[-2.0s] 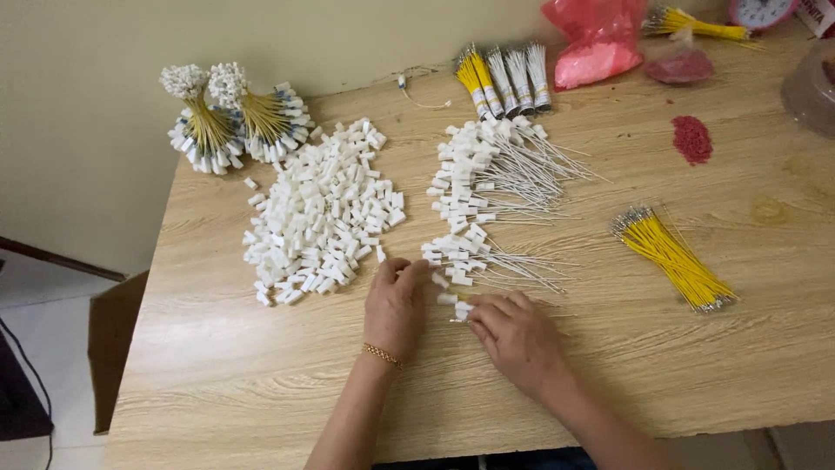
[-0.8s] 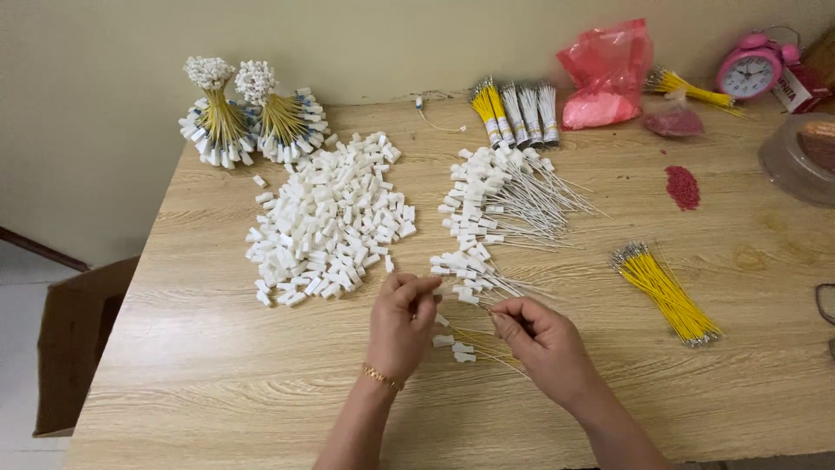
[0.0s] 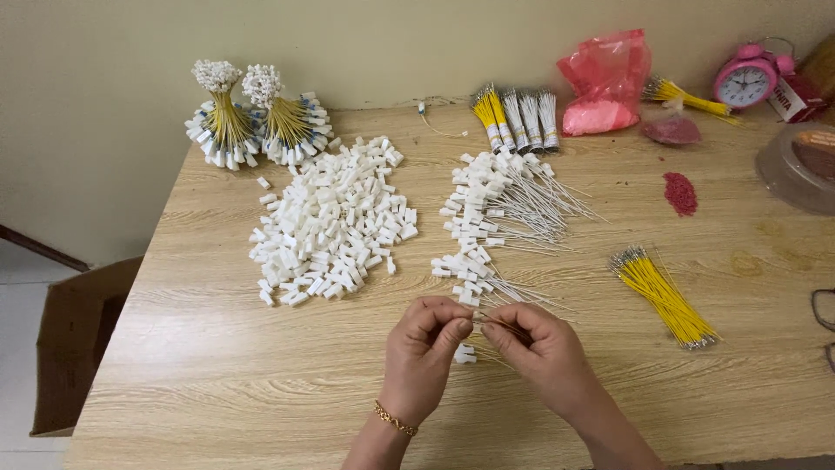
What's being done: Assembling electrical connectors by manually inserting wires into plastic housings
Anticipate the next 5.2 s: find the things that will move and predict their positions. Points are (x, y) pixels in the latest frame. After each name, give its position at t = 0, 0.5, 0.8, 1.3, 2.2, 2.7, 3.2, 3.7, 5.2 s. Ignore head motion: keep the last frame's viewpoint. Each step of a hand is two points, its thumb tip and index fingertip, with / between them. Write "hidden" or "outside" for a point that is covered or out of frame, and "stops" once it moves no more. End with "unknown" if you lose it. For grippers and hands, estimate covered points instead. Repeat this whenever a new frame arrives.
white connector with wire: (470, 315) (463, 318) (459, 323) (464, 324) (473, 329) (473, 334) (472, 332) (465, 333) (461, 331)
few yellow wires: (506, 326) (512, 333) (510, 330) (514, 332) (511, 331) (503, 333) (506, 336) hidden (515, 301)
left hand: (467, 323)/(469, 316) (459, 323)/(453, 310) (458, 332)/(446, 311) (461, 332)/(456, 308) (466, 336)/(465, 319) (468, 342)/(468, 329) (464, 340)/(466, 330) (457, 339)/(461, 329) (465, 306)/(470, 293)
right hand: (488, 330)/(481, 323) (497, 337)/(489, 324) (497, 332)/(495, 328) (494, 335)/(493, 338) (496, 334)/(493, 335) (486, 334)/(492, 344) (486, 336)/(489, 343) (509, 318)/(496, 320) (497, 303)/(492, 303)

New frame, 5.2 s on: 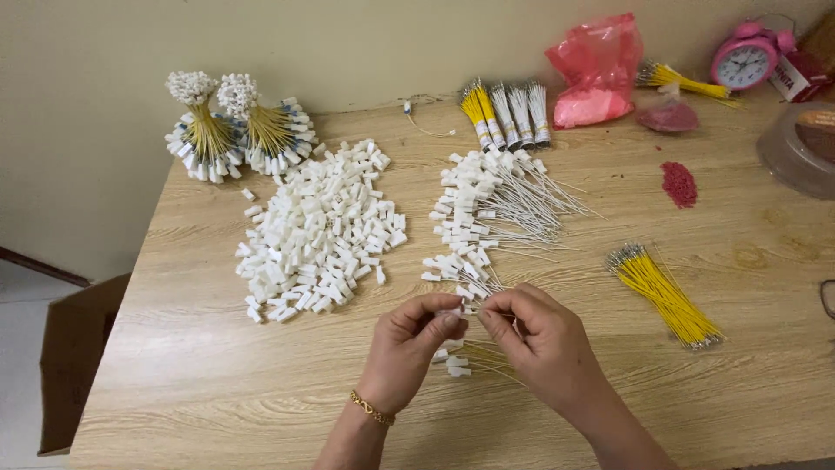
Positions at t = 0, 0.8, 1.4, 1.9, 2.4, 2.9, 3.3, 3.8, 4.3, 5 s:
white connector with wire: (457, 311) (454, 322) (466, 327) (469, 329) (470, 338) hidden hidden hidden hidden hidden
few yellow wires: (504, 315) (506, 330) (509, 331) (505, 331) (492, 337) hidden hidden hidden hidden hidden
small bunch of yellow wires: hidden hidden hidden hidden hidden hidden hidden hidden (614, 261) (539, 318)
left hand: (455, 319)/(459, 304) (445, 324)/(452, 310) (457, 331)/(462, 321) (461, 333)/(464, 322) (465, 339)/(466, 332) (461, 311)/(463, 296) (465, 314)/(463, 304) (460, 317)/(462, 304) (470, 305)/(462, 274) (431, 308)/(434, 300)
right hand: (485, 317)/(480, 316) (485, 329)/(479, 333) (485, 327)/(487, 339) (489, 331)/(488, 336) (482, 339)/(487, 346) (507, 320)/(508, 317) (627, 295)/(638, 286) (641, 282)/(643, 285) (617, 275)/(600, 270) (519, 323)/(512, 316)

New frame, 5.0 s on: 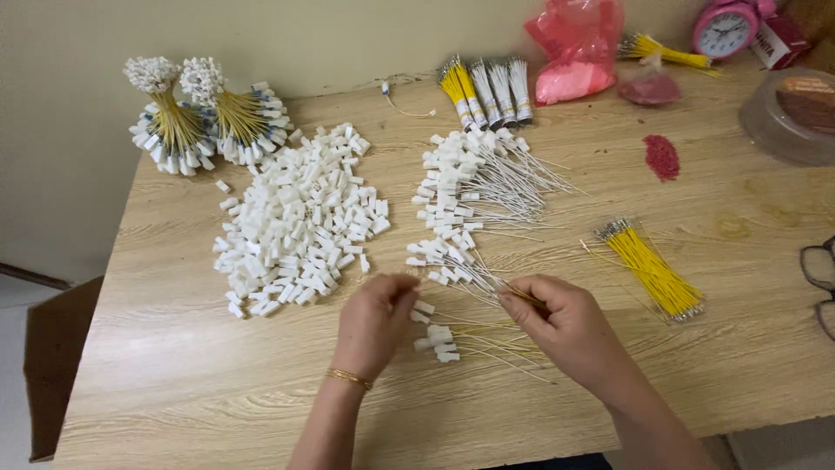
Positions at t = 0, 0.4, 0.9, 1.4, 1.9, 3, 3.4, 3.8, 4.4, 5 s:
white connector with wire: (424, 307) (424, 304) (425, 301) (455, 316) hidden (447, 312) (446, 315) (454, 322) stops
small bunch of yellow wires: (524, 298) (517, 303) (486, 336) (487, 313) (489, 321) (501, 313) (499, 314) (495, 323) stops
left hand: (417, 293)/(419, 285) (430, 309)/(429, 306) (427, 306)/(427, 301) (454, 323)/(455, 318) (456, 324)/(458, 325) (449, 320)/(452, 307) (442, 321)/(444, 305) (450, 326)/(451, 312) stops
right hand: (505, 304)/(498, 298) (496, 310)/(494, 312) (472, 340)/(481, 353) (474, 319)/(476, 331) (470, 330)/(464, 327) (479, 321)/(473, 317) (477, 319)/(475, 325) (472, 326)/(471, 328) (480, 325)/(481, 331) (474, 326)/(473, 333)

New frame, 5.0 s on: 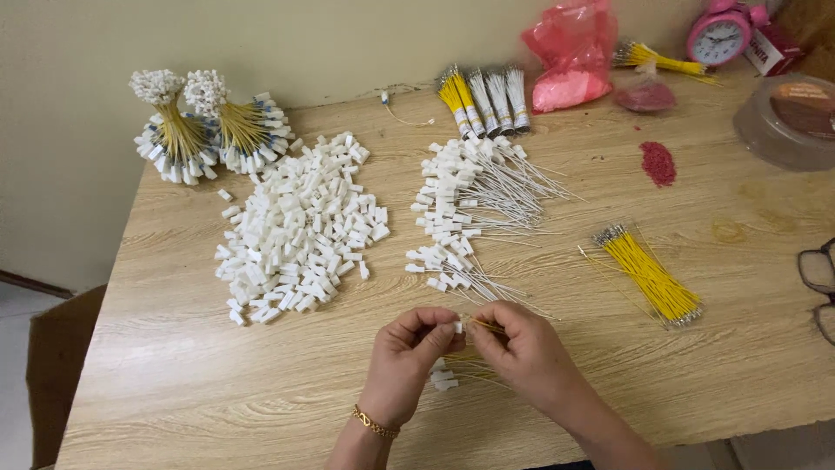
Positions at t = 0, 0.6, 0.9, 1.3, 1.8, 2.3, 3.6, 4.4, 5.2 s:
white connector with wire: (458, 328) (415, 343) hidden hidden hidden hidden hidden hidden hidden
white connector with wire: hidden hidden hidden hidden hidden (430, 315) (454, 325) hidden hidden
white connector with wire: hidden hidden hidden hidden (440, 284) (440, 284) (440, 284) (440, 284) (448, 307)
small bunch of yellow wires: (489, 326) (495, 318) (498, 314) (502, 309) (500, 311) (494, 320) (491, 325) hidden (492, 308)
left hand: (453, 328)/(454, 321) (443, 332)/(446, 324) (430, 315)/(433, 310) (440, 286)/(443, 279) (425, 303)/(428, 293) (436, 323)/(434, 307) (452, 330)/(450, 314) (440, 310)/(442, 299) (450, 314)/(452, 303)
right hand: (473, 331)/(472, 338) (481, 317)/(474, 324) (542, 285)/(526, 268) (491, 315)/(484, 314) (482, 314)/(475, 313) (473, 320)/(473, 323) (475, 327)/(477, 332) (516, 292)/(503, 278) (486, 313)/(478, 304)

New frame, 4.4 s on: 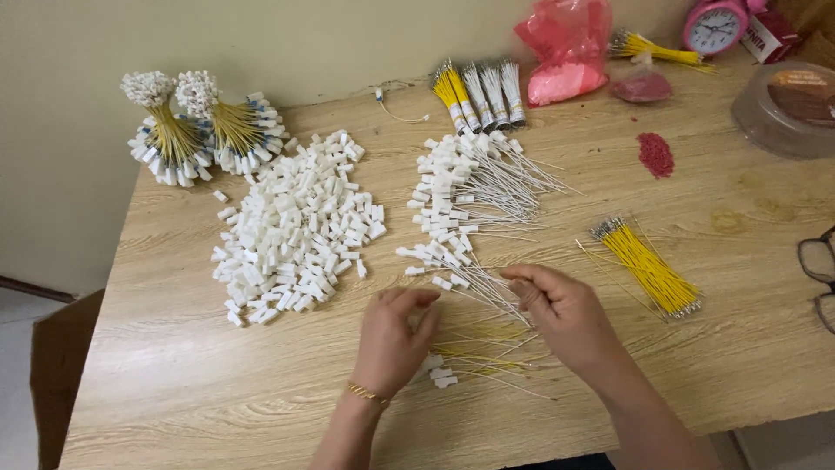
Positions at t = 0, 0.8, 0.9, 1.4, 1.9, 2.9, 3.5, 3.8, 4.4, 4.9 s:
white connector with wire: (441, 283) (445, 304) (446, 305) (446, 308) (447, 312) (447, 318) (455, 325) (456, 329) (418, 325) (418, 325)
small bunch of yellow wires: hidden (491, 304) (490, 307) (490, 312) (493, 318) (496, 317) (480, 324) (478, 328) (495, 312) (508, 299)
left hand: (439, 307)/(440, 296) (448, 311)/(450, 299) (449, 312)/(450, 304) (454, 317)/(459, 312) (449, 321)/(445, 302) (444, 323)/(445, 308) (448, 324)/(451, 312) (449, 328)/(451, 318) (414, 280)/(416, 266) (426, 259)/(425, 251)
right hand: (514, 288)/(501, 273) (484, 310)/(477, 300) (484, 311)/(475, 301) (471, 313)/(465, 317) (467, 321)/(462, 315) (476, 323)/(473, 321) (472, 327)/(478, 324) (470, 329)/(475, 330) (524, 288)/(521, 282) (498, 304)/(487, 297)

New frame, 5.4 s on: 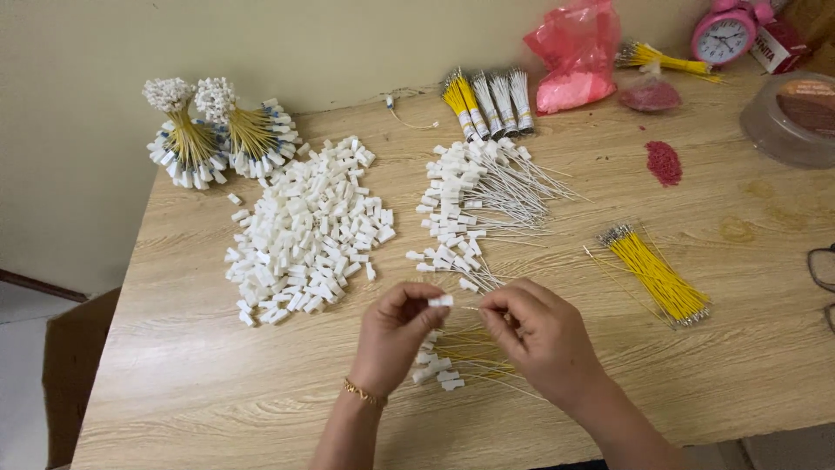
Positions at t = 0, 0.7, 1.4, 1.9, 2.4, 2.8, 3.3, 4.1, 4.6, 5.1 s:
white connector with wire: (441, 302) (458, 319) (459, 324) (430, 332) hidden hidden hidden hidden hidden hidden
white connector with wire: hidden hidden hidden (470, 281) (470, 281) hidden hidden (471, 314) (469, 312) (456, 315)
small bunch of yellow wires: (496, 312) (489, 317) (485, 325) hidden hidden hidden hidden hidden hidden hidden
small bunch of yellow wires: hidden hidden hidden hidden (598, 243) (548, 297) (526, 303) (504, 316) stops
left hand: (446, 312)/(442, 298) (458, 330)/(456, 315) (461, 332)/(463, 321) (440, 337)/(444, 324) (428, 278)/(438, 265) (474, 292)/(474, 283) (473, 300)/(478, 293) (467, 317)/(467, 318) (464, 313)/(466, 314) (445, 311)/(449, 306)
right hand: (485, 314)/(482, 308) (479, 325)/(475, 314) (479, 327)/(486, 333) (599, 262)/(607, 262) (601, 254)/(600, 253) (535, 296)/(526, 291) (511, 303)/(502, 309) (482, 322)/(476, 314) (478, 322)/(472, 314) (488, 321)/(488, 316)

